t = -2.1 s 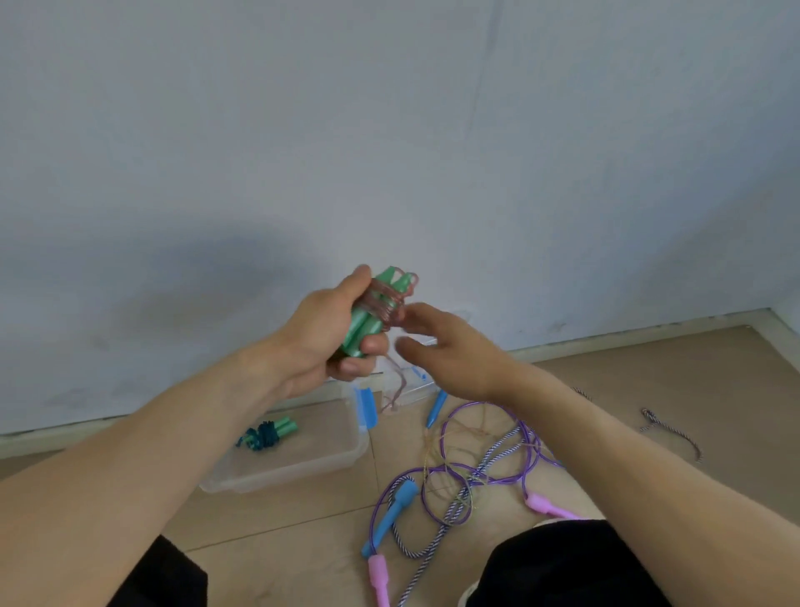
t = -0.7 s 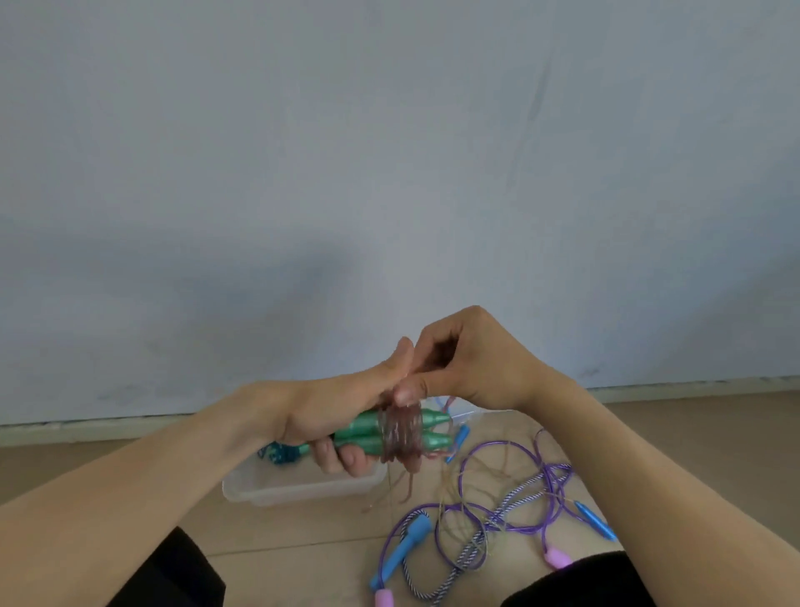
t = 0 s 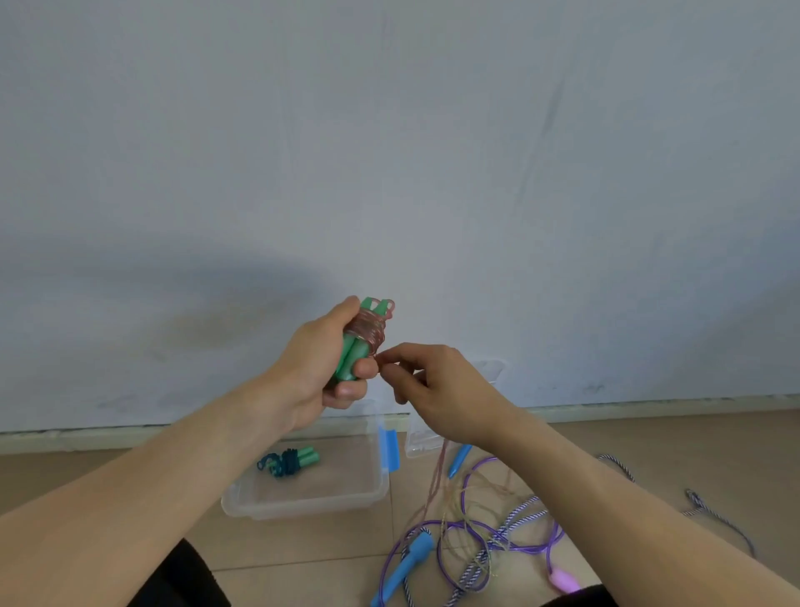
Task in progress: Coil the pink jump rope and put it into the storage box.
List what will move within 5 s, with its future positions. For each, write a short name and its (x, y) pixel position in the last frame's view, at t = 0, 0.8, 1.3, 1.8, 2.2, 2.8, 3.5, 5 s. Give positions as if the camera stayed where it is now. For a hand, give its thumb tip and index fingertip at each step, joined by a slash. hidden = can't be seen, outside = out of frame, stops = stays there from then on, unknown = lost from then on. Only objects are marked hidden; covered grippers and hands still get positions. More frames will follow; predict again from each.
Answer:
pink jump rope with green handles: (364, 332) (403, 431) (382, 368) (406, 435) (416, 387) (397, 350) (386, 354) (410, 341)
left hand: (359, 300)/(391, 329) (428, 360)/(453, 449) (385, 343)/(389, 377) (423, 382)/(406, 454) (414, 350)/(427, 410) (386, 312)/(397, 341) (396, 314)/(387, 338) (401, 305)/(405, 323)
right hand: (386, 362)/(371, 367) (419, 370)/(426, 375) (432, 393)/(419, 407) (417, 379)/(424, 398) (428, 359)/(433, 376) (417, 342)/(406, 355) (413, 338)/(400, 343) (441, 292)/(401, 300)

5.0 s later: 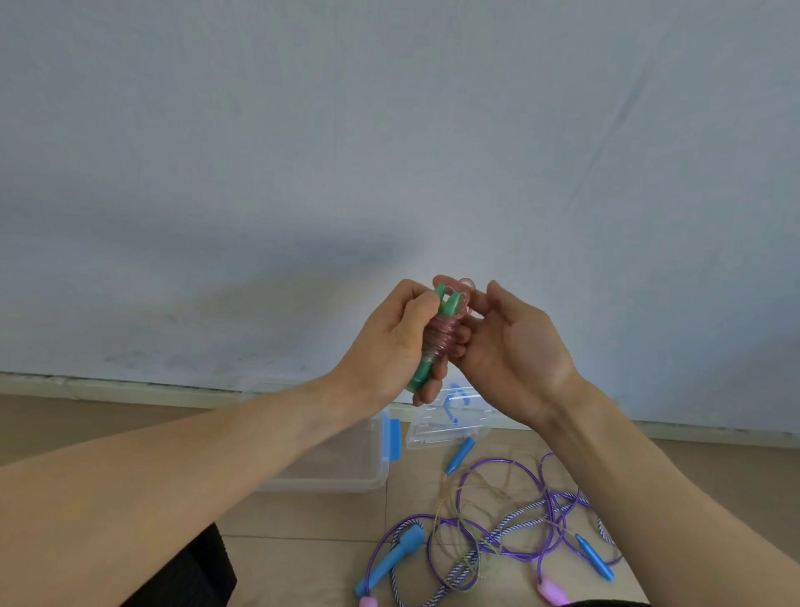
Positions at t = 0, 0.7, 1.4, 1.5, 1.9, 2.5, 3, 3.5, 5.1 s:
pink jump rope with green handles: (439, 334) (435, 345) (421, 342) (413, 341) (409, 372) (415, 380) (422, 380) (382, 384) (306, 470)
left hand: (435, 295)/(436, 315) (442, 306)/(435, 332) (433, 300)/(432, 331) (424, 300)/(414, 326) (432, 336)/(422, 357) (433, 352)/(432, 371) (453, 377)/(453, 385) (400, 392)/(379, 387) unknown
right hand: (477, 286)/(434, 289) (475, 318)/(461, 313) (457, 314)/(438, 304) (452, 321)/(438, 306) (437, 346)/(425, 325) (467, 327)/(458, 332) (467, 341)/(459, 348) (408, 343)/(397, 342) (403, 448)/(405, 459)

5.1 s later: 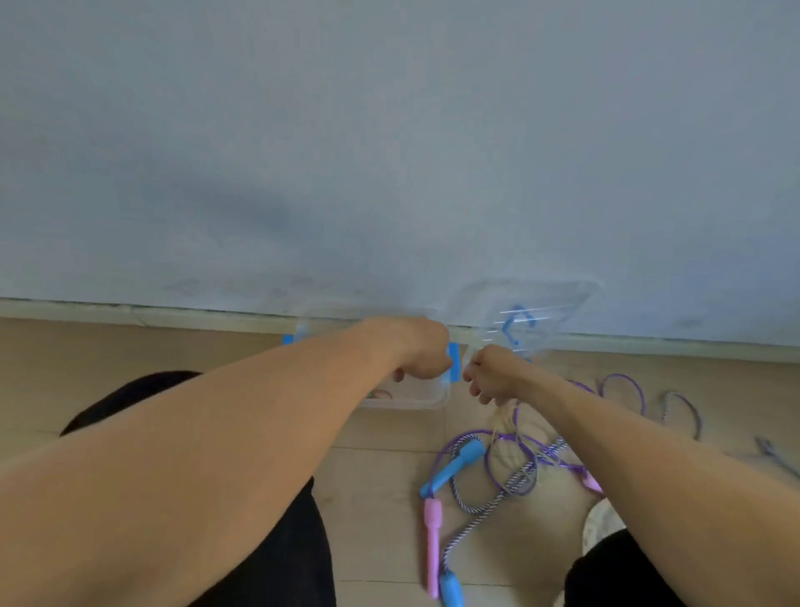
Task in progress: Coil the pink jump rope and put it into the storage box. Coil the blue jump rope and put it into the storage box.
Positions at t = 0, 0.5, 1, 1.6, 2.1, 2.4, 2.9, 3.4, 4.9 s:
blue-handled jump rope with yellowish cord: (506, 438) (506, 438) (506, 438) (506, 438) (506, 438) (506, 438) (531, 433) (550, 416) (532, 404)
purple jump rope with pink handles: (519, 448) (519, 448) (519, 448) (571, 444) (573, 443) (580, 445) (575, 441) (546, 483) (575, 501)
right hand: (471, 373)/(472, 383) (529, 535)/(525, 542) (494, 589)/(503, 584) (526, 479)/(530, 475) (566, 480)/(579, 467) (611, 503)/(612, 482) (505, 463)/(526, 446) (534, 391)/(537, 402) (637, 264)/(633, 318)

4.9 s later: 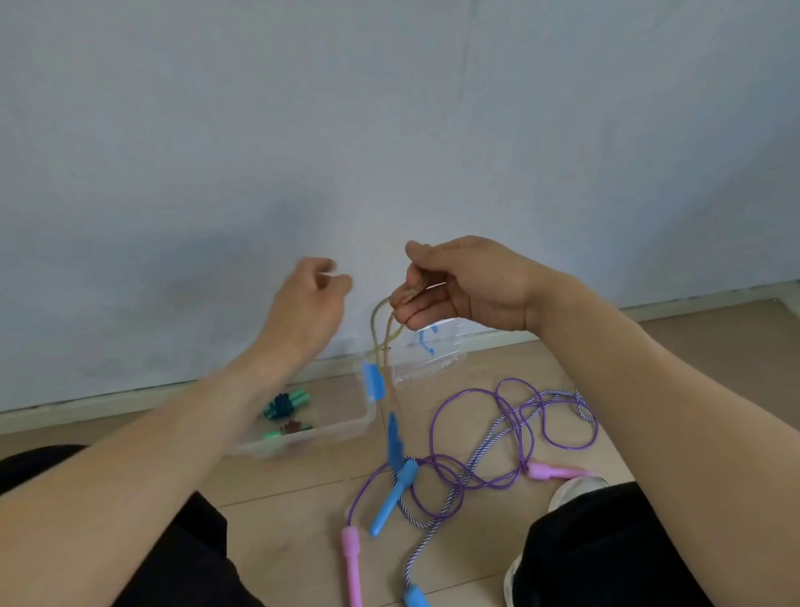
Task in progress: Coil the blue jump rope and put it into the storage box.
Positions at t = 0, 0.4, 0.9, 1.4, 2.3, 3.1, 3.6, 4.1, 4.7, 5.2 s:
blue-handled jump rope with yellowish cord: (389, 375) (384, 346) (362, 378) (318, 399) (360, 377) (383, 350) (386, 333) (357, 275) (393, 388) (367, 280)
left hand: (342, 271)/(337, 267) (410, 302)/(418, 334) (397, 349)/(379, 387) (364, 346)/(378, 364) (419, 370)/(399, 379) (414, 350)/(389, 384) (412, 323)/(392, 362) (374, 262)/(374, 280) (401, 414)/(369, 412) (376, 252)/(369, 317)
right hand: (406, 250)/(410, 286) (469, 236)/(464, 244) (602, 211)/(605, 208) (516, 281)/(537, 283) (432, 287)/(446, 309) (395, 303)/(397, 309) (398, 297)/(395, 297) (386, 277)/(376, 285) (366, 375)/(388, 353) (382, 266)/(381, 305)

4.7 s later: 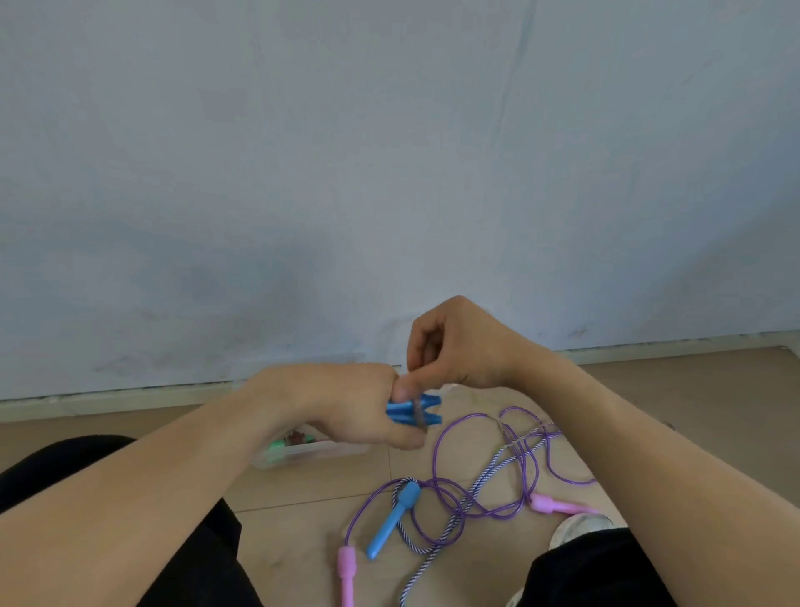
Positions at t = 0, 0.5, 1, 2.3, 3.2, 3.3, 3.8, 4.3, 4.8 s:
blue-handled jump rope with yellowish cord: (411, 409) (394, 299) (375, 351) (359, 325) (409, 330) (402, 309) (299, 230) (407, 403) (400, 319)
left hand: (424, 437)/(391, 432) (413, 276)/(400, 338) (398, 350)/(355, 384) (372, 298)/(359, 333) (420, 280)/(446, 348) (403, 262)/(440, 326) (279, 188)/(312, 234) (438, 362)/(432, 419) (413, 274)/(428, 352)
right hand: (393, 395)/(415, 375) (415, 289)/(411, 327) (382, 355)/(383, 357) (376, 351)/(387, 373) (421, 307)/(416, 307) (425, 302)/(425, 315) (532, 332)/(554, 340) (417, 285)/(389, 316) (423, 328)/(399, 316)

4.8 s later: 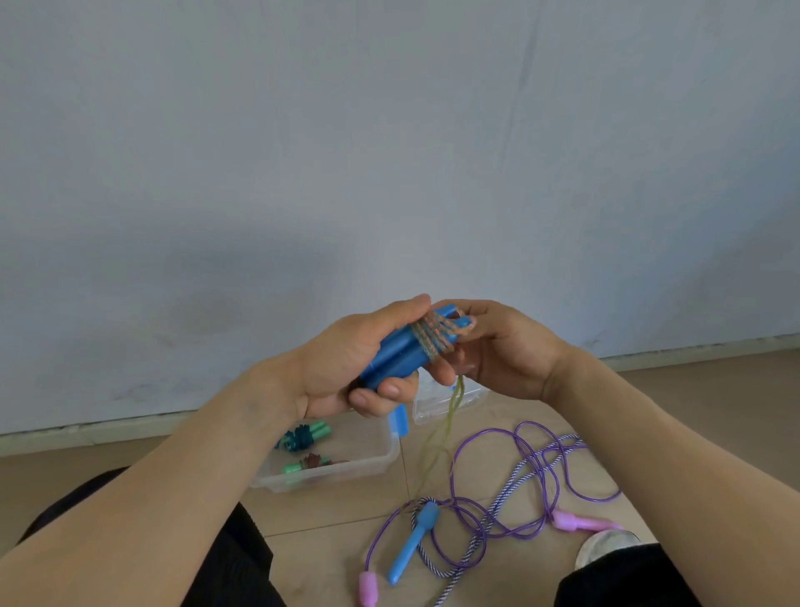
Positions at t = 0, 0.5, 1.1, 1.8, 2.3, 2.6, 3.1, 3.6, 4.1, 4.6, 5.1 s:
blue-handled jump rope with yellowish cord: (420, 342) (392, 314) (397, 337) (453, 409) (432, 332) (414, 310) (396, 294) (445, 412) (431, 353) (376, 281) (398, 335)
left hand: (432, 298)/(449, 374) (392, 278)/(423, 317) (395, 302)/(390, 346) (481, 423)/(488, 441) (425, 297)/(449, 338) (402, 277)/(437, 311) (390, 272)/(384, 312) (450, 301)/(470, 375) (437, 310)/(455, 382) (372, 264)/(401, 270) (382, 306)/(391, 343)
right hand: (443, 350)/(418, 339) (390, 344)/(396, 361) (409, 365)/(429, 383) (436, 370)/(440, 358) (451, 318)/(426, 302) (416, 309)/(415, 333) (428, 329)/(435, 364) (438, 344)/(478, 352) (446, 331)/(457, 341) (422, 305)/(412, 326) (411, 338)/(427, 373)

